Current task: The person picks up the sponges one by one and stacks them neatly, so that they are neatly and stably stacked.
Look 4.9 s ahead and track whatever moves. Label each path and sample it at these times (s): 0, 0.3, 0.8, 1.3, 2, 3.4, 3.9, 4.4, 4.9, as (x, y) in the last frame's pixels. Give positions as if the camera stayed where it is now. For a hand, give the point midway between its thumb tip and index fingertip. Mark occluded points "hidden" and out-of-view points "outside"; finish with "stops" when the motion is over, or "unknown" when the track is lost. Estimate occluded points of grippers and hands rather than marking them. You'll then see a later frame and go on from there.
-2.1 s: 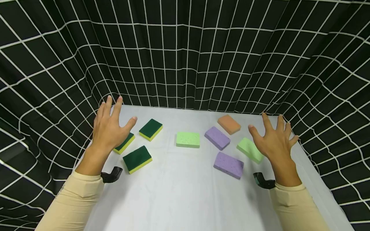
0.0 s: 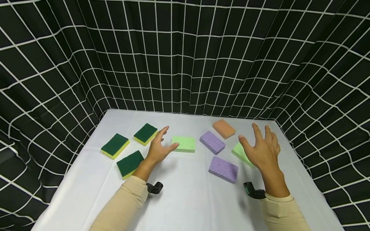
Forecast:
left hand: (177, 135) (180, 137) (180, 139) (179, 142) stops

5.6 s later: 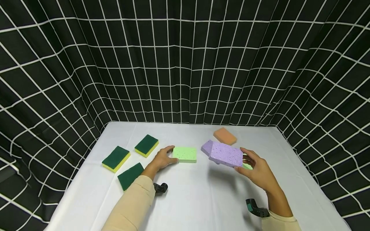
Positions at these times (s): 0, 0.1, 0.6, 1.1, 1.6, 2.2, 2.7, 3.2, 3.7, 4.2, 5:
purple sponge: (226, 155) (225, 152) (209, 143) (198, 141) (190, 141) (187, 145) (186, 148) stops
right hand: (241, 158) (239, 155) (224, 146) (214, 143) (205, 143) (200, 146) (199, 149) stops

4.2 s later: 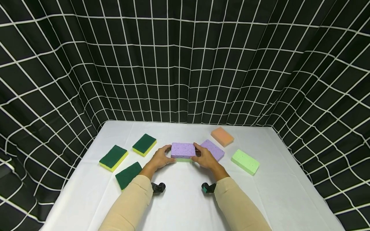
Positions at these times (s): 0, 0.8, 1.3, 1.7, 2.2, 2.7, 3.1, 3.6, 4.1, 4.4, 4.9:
right hand: (196, 150) (196, 150) (196, 151) (200, 150) (212, 138) (228, 132) (228, 139) (224, 148) (222, 152) stops

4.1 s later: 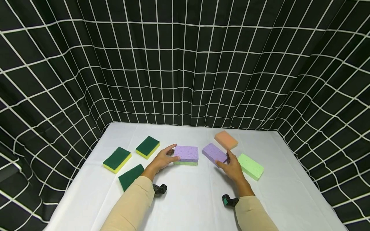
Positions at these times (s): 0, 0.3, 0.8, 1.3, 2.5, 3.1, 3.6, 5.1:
purple sponge: (214, 155) (215, 154) (216, 155) (218, 153) (223, 139) (216, 135) (206, 136) (191, 144)
right hand: (226, 155) (225, 157) (227, 157) (231, 156) (239, 143) (233, 138) (222, 137) (205, 144)

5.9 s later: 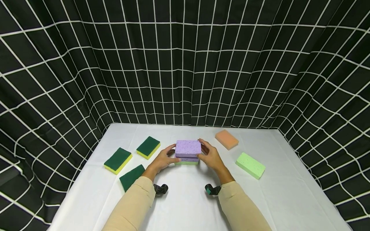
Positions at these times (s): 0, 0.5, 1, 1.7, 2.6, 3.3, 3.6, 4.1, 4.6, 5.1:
right hand: (202, 147) (201, 148) (201, 149) (201, 149) (201, 149) (202, 149) (208, 146) (225, 134) (258, 132) (272, 140)

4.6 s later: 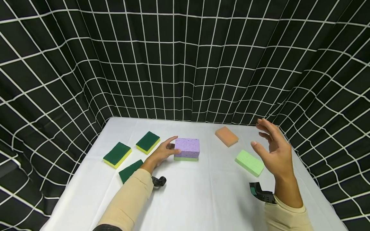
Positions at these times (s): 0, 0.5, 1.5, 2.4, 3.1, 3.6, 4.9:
light green sponge: (250, 163) (250, 163) (250, 163) (251, 162) (252, 162) (256, 153) (222, 129)
right hand: (261, 132) (274, 139) (271, 156) (262, 166) (264, 166) (268, 156) (234, 131)

